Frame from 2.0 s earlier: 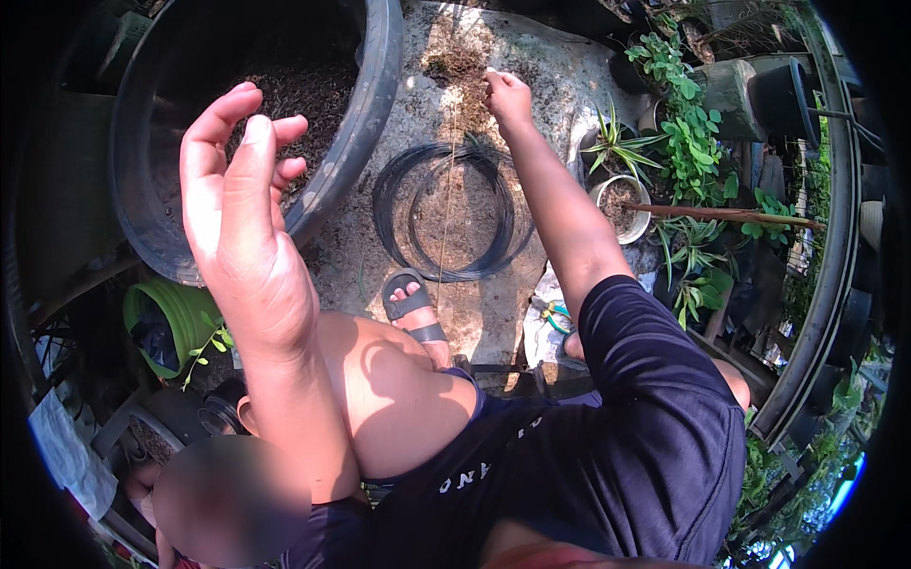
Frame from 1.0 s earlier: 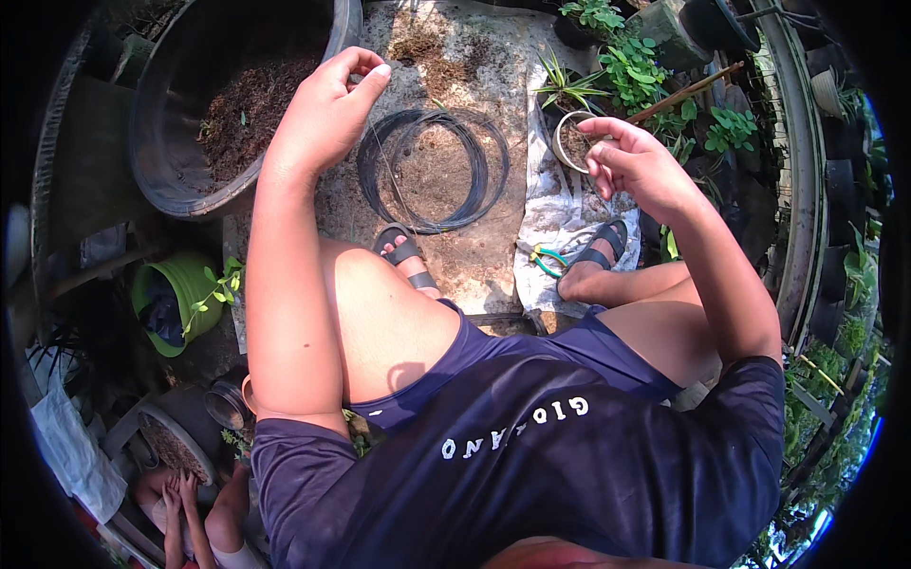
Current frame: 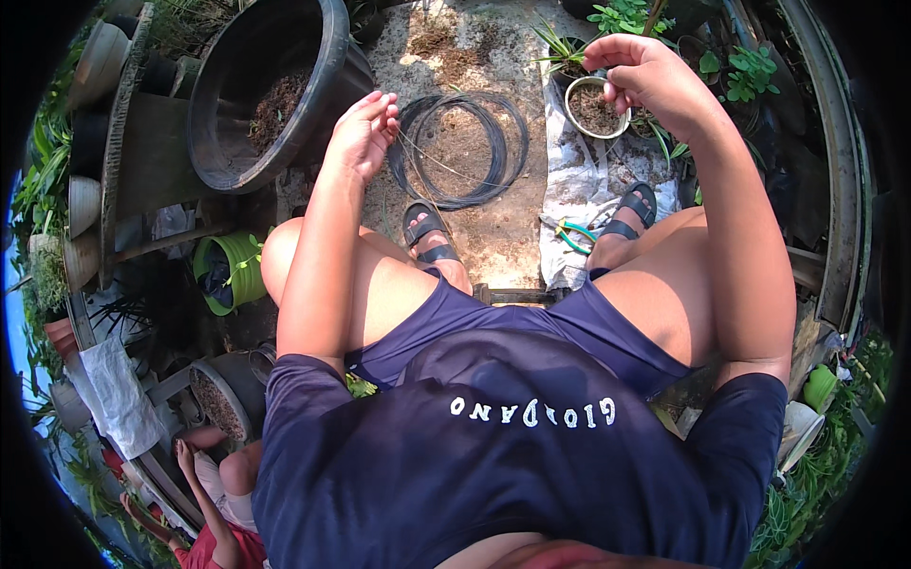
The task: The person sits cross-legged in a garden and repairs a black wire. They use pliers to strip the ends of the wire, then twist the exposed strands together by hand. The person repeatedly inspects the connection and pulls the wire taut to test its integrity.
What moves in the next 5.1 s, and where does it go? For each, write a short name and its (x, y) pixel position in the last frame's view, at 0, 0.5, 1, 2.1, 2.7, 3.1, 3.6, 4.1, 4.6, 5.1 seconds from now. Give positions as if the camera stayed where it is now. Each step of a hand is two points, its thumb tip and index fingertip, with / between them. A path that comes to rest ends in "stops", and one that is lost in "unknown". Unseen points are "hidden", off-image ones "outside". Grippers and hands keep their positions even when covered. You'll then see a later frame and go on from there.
left hand: (383, 97)/(381, 92) (390, 55)/(399, 62) (418, 100)/(403, 103) (437, 80)/(441, 85) (407, 78)/(403, 73) (458, 75)/(462, 69) (489, 111)/(492, 101) (468, 86)/(466, 86) (462, 91)/(461, 83) (430, 83)/(434, 89)
right hand: (614, 81)/(589, 56) (655, 106)/(633, 92) (627, 128)/(605, 116) (635, 198)/(630, 190) (636, 198)/(630, 192) (630, 191)/(630, 184) (637, 197)/(640, 194) (638, 196)/(643, 192) (635, 197)/(636, 188) (637, 195)/(622, 178)

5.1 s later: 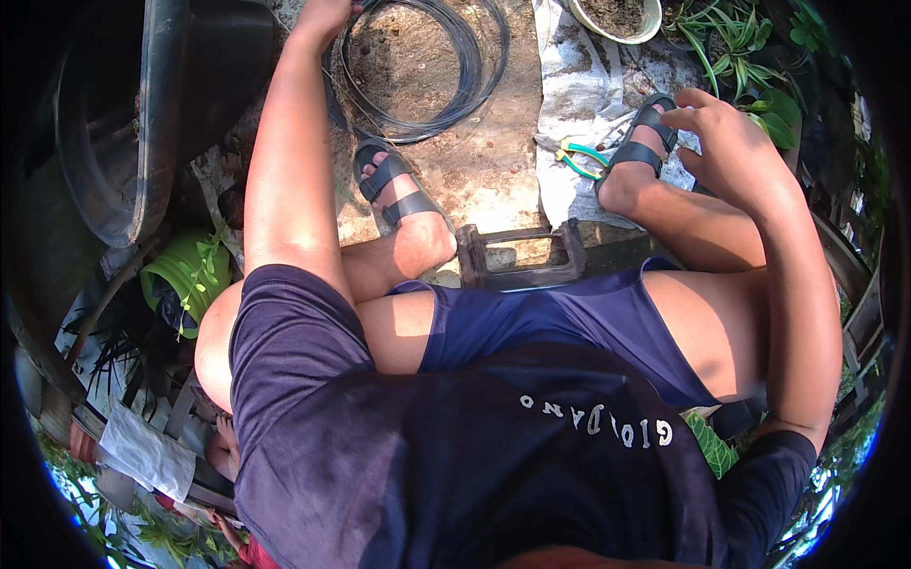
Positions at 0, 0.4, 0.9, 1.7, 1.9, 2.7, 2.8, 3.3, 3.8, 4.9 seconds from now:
coil of black wire: (416, 60) (416, 60) (416, 60) (411, 53) (408, 54) (407, 63) (402, 64) (386, 85) (385, 86) (387, 71)
left hand: outside outside/(334, 7) (385, 22)/(361, 12) (354, 0)/(349, 7) (349, 2)/(342, 9) outside outside/(350, 1) (295, 35)/(276, 22) (298, 3)/(313, 6) (310, 8)/(325, 3)
right hand: (697, 153)/(673, 119) (684, 161)/(661, 130) (651, 169)/(637, 142) (647, 168)/(636, 143) (649, 174)/(641, 147) (493, 186)/(464, 144) (479, 173)/(448, 134) (519, 61)/(472, 30) outside (650, 2)/outside

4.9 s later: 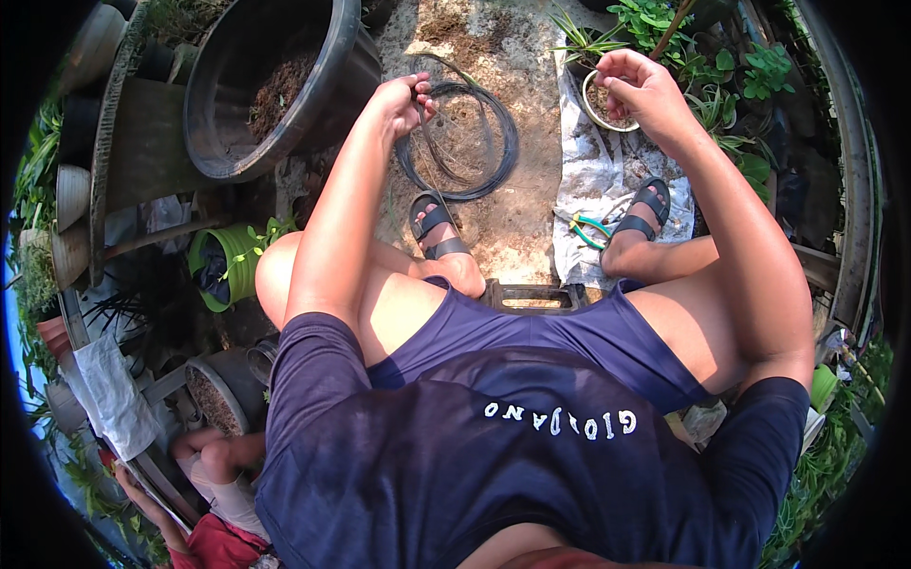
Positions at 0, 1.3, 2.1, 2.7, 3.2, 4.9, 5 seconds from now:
thin wire strand: (433, 174) hidden (402, 136) (407, 160) (431, 165) hidden hidden
left hand: (417, 77)/(427, 77) (423, 54)/(427, 54) (432, 171)/(399, 188) (451, 208)/(436, 213) (492, 225)/(487, 233) (417, 156)/(416, 117) (415, 142)/(410, 111)
right hand: (604, 81)/(598, 71) (546, 121)/(548, 117) (578, 180)/(581, 171) (568, 173)/(566, 161) (629, 205)/(631, 196) (507, 50)/(511, 25) (511, 95)/(504, 79)

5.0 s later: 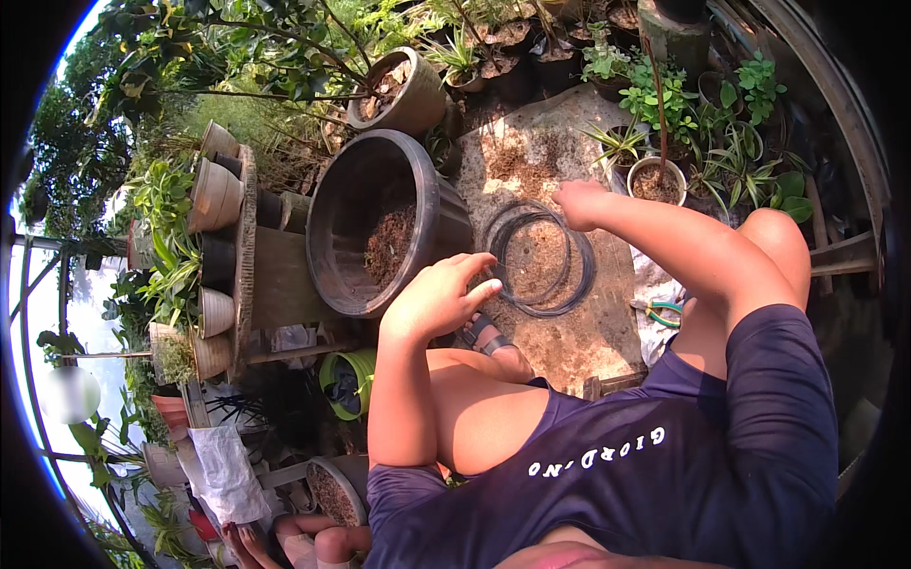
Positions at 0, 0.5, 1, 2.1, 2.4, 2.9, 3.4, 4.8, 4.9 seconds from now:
left hand: (496, 287)/(489, 262) (472, 254)/(465, 245) (465, 248)/(459, 239) (478, 256)/(471, 242) (526, 276)/(521, 226) (493, 228)/(491, 233) (464, 197)/(469, 210) (474, 198)/(468, 184) (479, 211)/(472, 209)
right hand: (569, 218)/(560, 204) (533, 301)/(531, 274) (557, 227)/(558, 243) (539, 211)/(535, 229) (506, 153)/(503, 159) (494, 97)/(492, 109) (526, 152)/(523, 163) (530, 228)/(528, 236) (531, 223)/(528, 233)

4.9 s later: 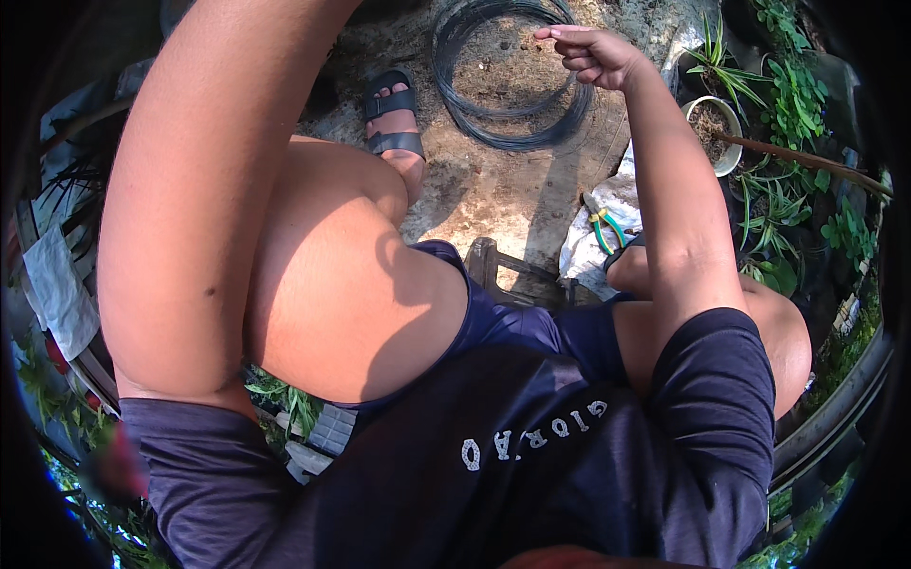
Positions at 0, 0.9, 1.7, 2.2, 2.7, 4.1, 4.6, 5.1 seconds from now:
thin wire strand: hidden (632, 144) (568, 88) (548, 5) hidden (687, 204) (593, 11) hidden
left hand: outside (513, 26)/(495, 18) (491, 50)/(506, 24) (491, 11)/(481, 12) outside (728, 63)/(688, 103) outside (462, 109)/(394, 97)
right hand: (554, 30)/(535, 36) (610, 42)/(571, 39) (610, 79)/(601, 76) (602, 9)/outside outside unknown

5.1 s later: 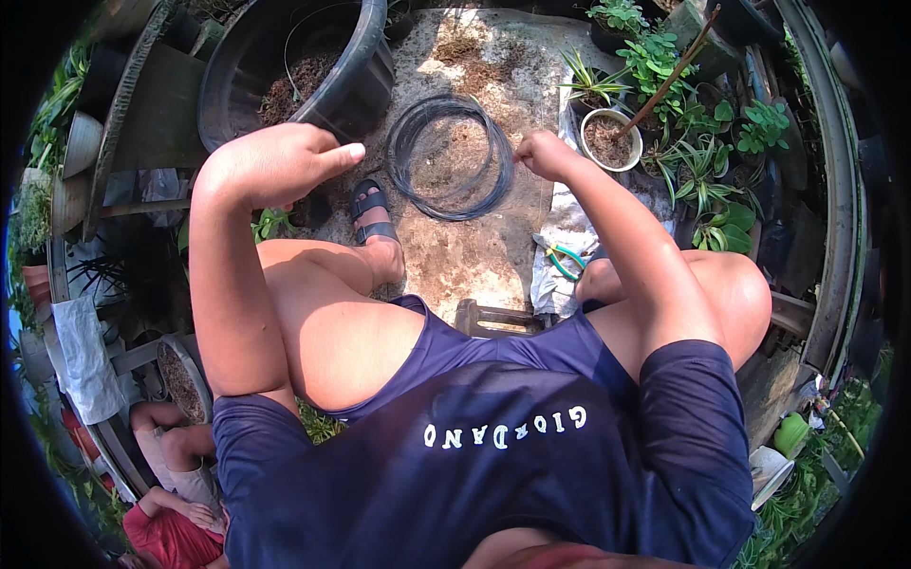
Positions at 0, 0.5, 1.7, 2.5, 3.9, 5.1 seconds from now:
thin wire strand: (292, 50) hidden hidden hidden hidden (550, 177)
left hand: (363, 140)/(345, 154) (498, 196)/(509, 158) (467, 187)/(457, 173) (426, 184)/(419, 179) (469, 103)/(463, 89) (464, 131)/(467, 134)
right hand: (522, 161)/(511, 158) (517, 190)/(519, 180) (561, 158)/(557, 108) (759, 83)/(746, 74) unknown

